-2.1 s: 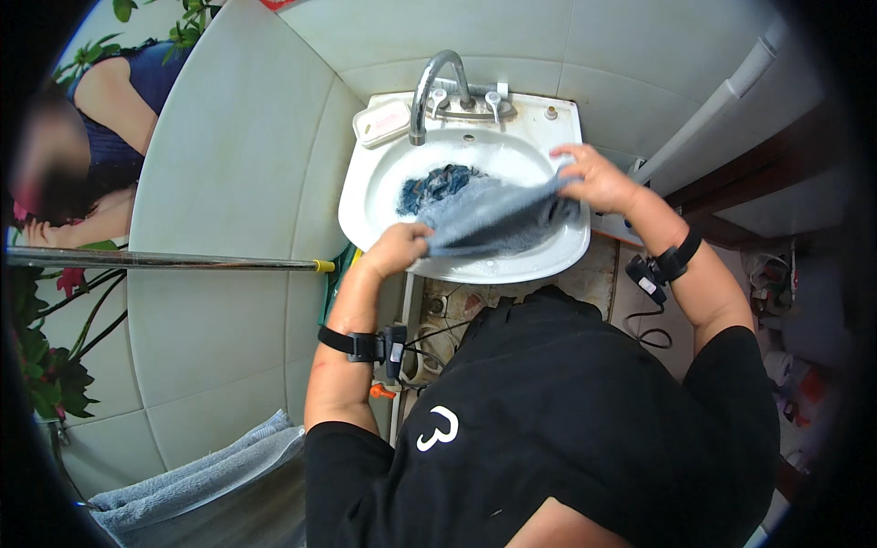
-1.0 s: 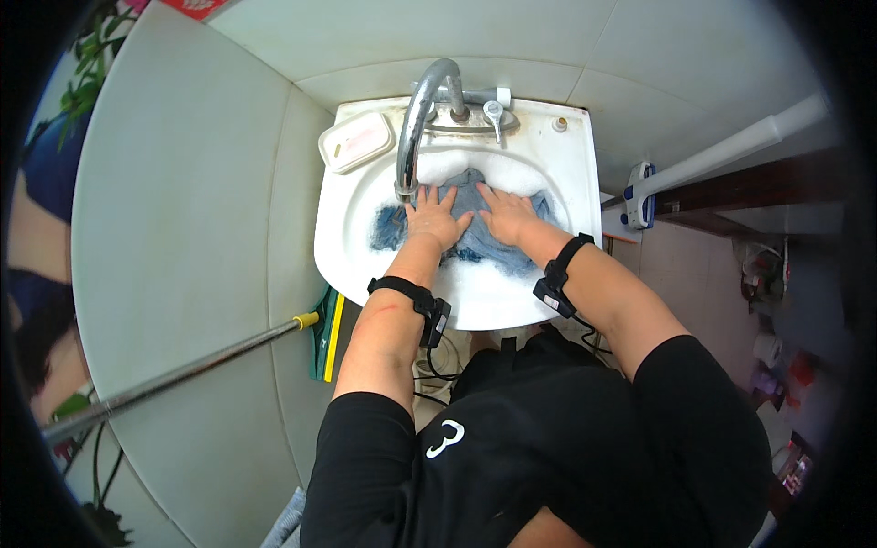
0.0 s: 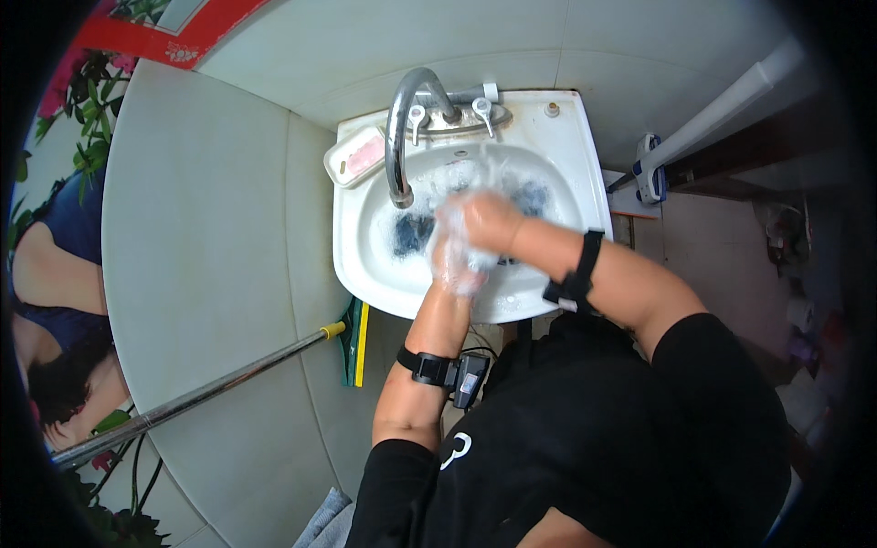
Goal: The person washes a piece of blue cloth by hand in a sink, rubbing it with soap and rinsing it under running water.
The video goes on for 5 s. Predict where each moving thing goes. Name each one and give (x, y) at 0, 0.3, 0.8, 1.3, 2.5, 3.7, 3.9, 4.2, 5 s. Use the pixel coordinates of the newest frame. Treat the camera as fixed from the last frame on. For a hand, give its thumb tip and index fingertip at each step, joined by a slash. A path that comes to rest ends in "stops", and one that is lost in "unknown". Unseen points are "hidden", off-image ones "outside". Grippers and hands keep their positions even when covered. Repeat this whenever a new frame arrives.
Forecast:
light blue-grey towel: (469, 236) (468, 228) (465, 199) (549, 190) (473, 213) (468, 223) (465, 240) (443, 225) (494, 236)
left hand: (446, 209)/(470, 200) (429, 216)/(457, 208) (443, 203)/(414, 194) (499, 179)/(482, 174) (441, 224)/(412, 224) (432, 208)/(464, 207) (450, 222)/(461, 214) (442, 229)/(457, 222) (475, 218)/(459, 204)
right hand: (441, 225)/(448, 220) (434, 258)/(443, 252) (482, 176)/(489, 158) (506, 173)/(509, 170) (479, 169)/(489, 167) (425, 287)/(437, 279) (436, 227)/(446, 227) (444, 229)/(452, 234) (498, 207)/(496, 197)

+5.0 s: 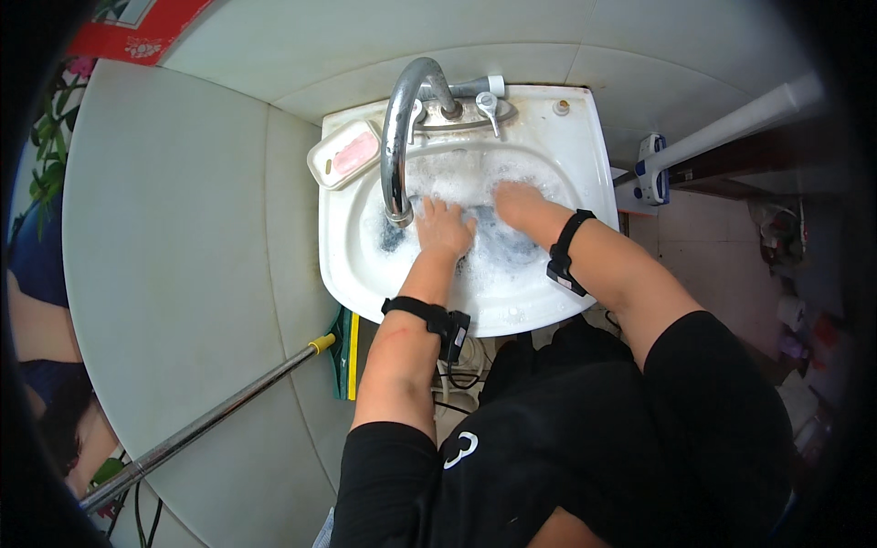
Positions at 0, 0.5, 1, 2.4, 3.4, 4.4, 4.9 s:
light blue-grey towel: (491, 236) (485, 225) (491, 236) (518, 252) (476, 220) (419, 241) (427, 242)
left hand: (471, 217)/(454, 201) (472, 231)/(472, 199) (451, 257)/(436, 236) (541, 226)/(530, 205) (441, 212)/(485, 197) (412, 232)/(381, 225) (418, 234)/(384, 228)
right hand: (496, 205)/(494, 194) (479, 231)/(458, 223) (523, 189)/(493, 171) (483, 213)/(479, 189) (488, 237)/(478, 187) (483, 133)/(502, 135) (517, 116)/(513, 115)

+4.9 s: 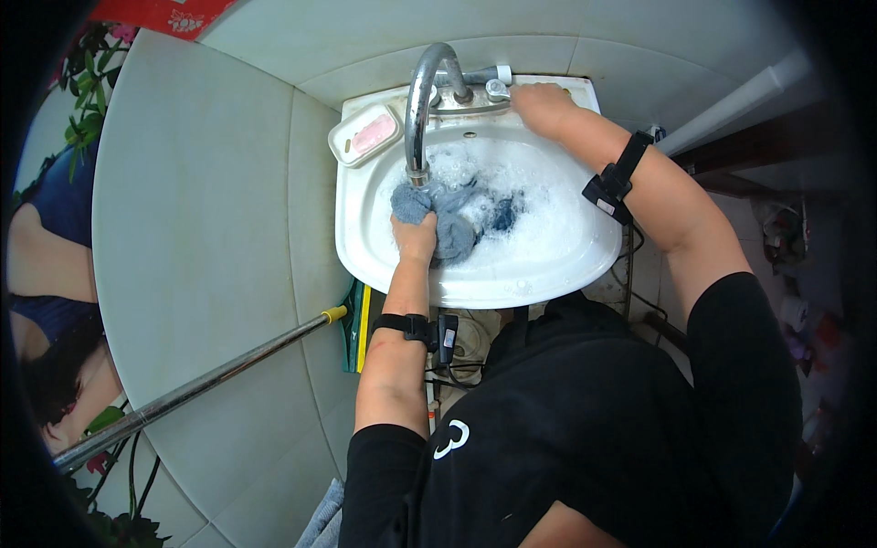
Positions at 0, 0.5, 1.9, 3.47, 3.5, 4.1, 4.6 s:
light blue-grey towel: (438, 223) (444, 223) (455, 235) (478, 229) (478, 228) (482, 224) (478, 205)
left hand: (431, 215)/(398, 210) (437, 212)/(403, 207) (446, 221)/(455, 211) (463, 213)/(415, 201) (463, 214)/(405, 194) (464, 199)/(445, 201) (440, 161)/(446, 172)
right hand: (525, 105)/(522, 104) (493, 113)/(502, 115) (479, 189)/(483, 190) (509, 213)/(503, 178) (504, 212)/(502, 173) (493, 202)/(495, 199) (483, 141)/(479, 156)

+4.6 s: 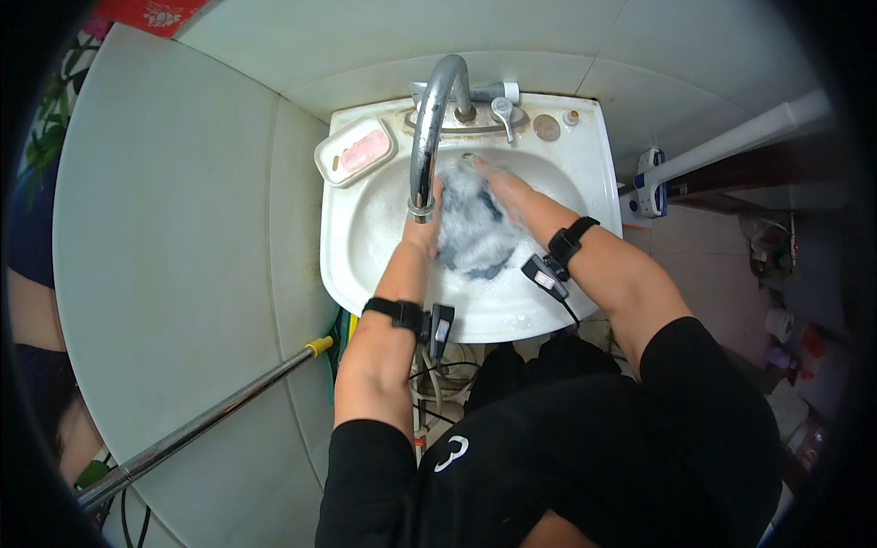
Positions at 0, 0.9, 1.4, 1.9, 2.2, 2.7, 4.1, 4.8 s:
light blue-grey towel: (473, 230) (479, 254) (478, 223) (479, 241) (476, 227) (475, 227) (471, 218) (490, 243)
dark blue cloth: hidden (461, 187) (530, 252) (485, 195) (494, 232) (514, 231) (521, 241) (496, 266)
left hand: (435, 182)/(439, 193) (468, 230)/(453, 223) (471, 275)/(482, 240) (470, 264)/(466, 215) (457, 225)/(456, 200) (457, 265)/(461, 231) (463, 261)/(473, 242) (469, 248)/(469, 217)
right hand: (482, 162)/(475, 177) (483, 208)/(485, 201) (482, 190)/(488, 179) (489, 246)/(494, 215) (497, 220)/(491, 204) (483, 191)/(485, 193) (481, 173)/(480, 178) (479, 230)/(491, 203)

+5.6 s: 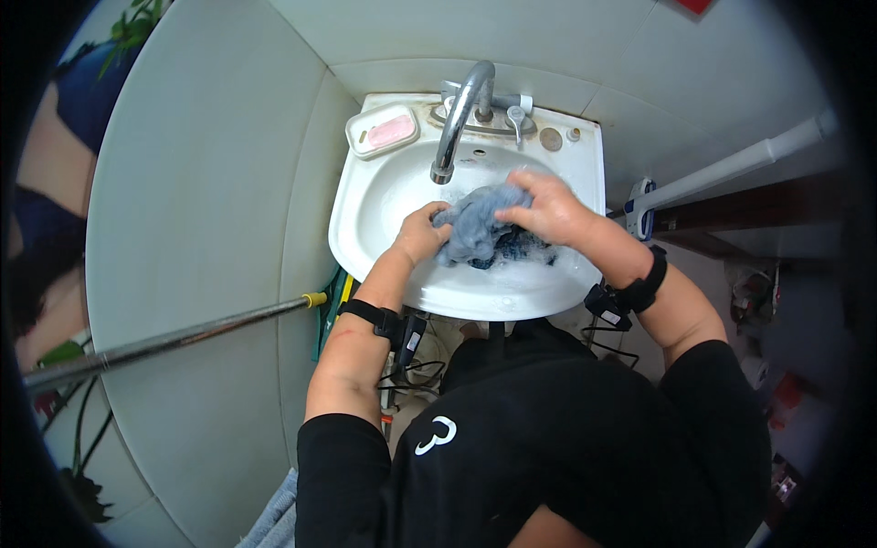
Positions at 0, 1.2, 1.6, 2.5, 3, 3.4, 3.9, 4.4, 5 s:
light blue-grey towel: (477, 222) (481, 217) (485, 219) (504, 222) (501, 236) (487, 230) (479, 217) (508, 241) (480, 238)
left hand: (453, 225)/(449, 208) (473, 199)/(479, 194) (467, 238)/(449, 207) (422, 189)/(444, 188) (447, 245)/(440, 223) (393, 246)/(387, 238) (379, 213)/(396, 209) (452, 213)/(487, 221) (437, 214)/(458, 212)
right hand: (505, 215)/(507, 193) (528, 213)/(524, 180) (521, 193)/(508, 188) (570, 157)/(563, 159) (560, 210)/(548, 190) (575, 205)/(572, 191) (524, 158)/(512, 161) (441, 281)/(445, 269) (461, 208)/(467, 214)

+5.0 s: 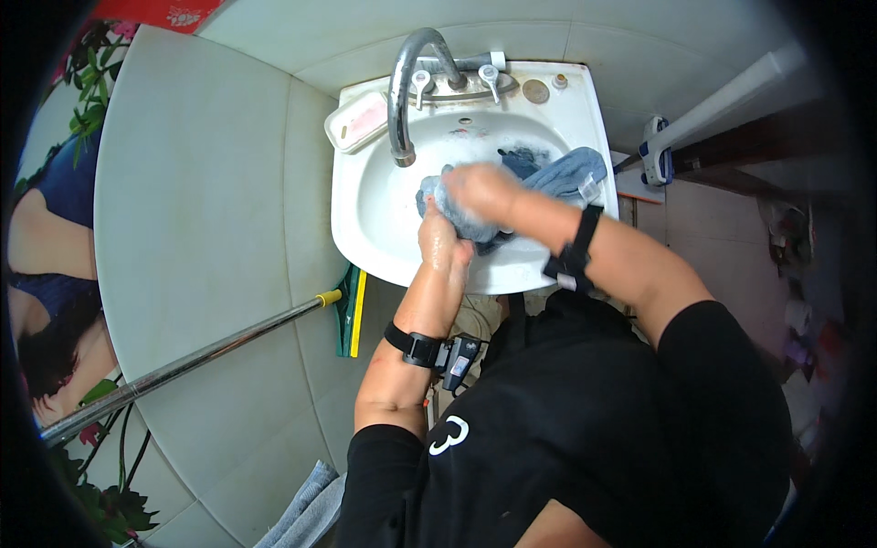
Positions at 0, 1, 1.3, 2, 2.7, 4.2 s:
dark blue cloth: (519, 163) (519, 163) (523, 169) (532, 183) (527, 209) (515, 224)
left hand: (431, 192)/(454, 185) (445, 179)/(423, 168) (439, 158)/(442, 170) (457, 205)/(452, 171) (466, 238)/(489, 200) (479, 230)/(456, 165)
right hand: (451, 182)/(462, 186) (499, 168)/(515, 147) (483, 128)/(484, 150) (488, 191)/(490, 166) (478, 158)/(483, 164) (473, 176)/(494, 185)

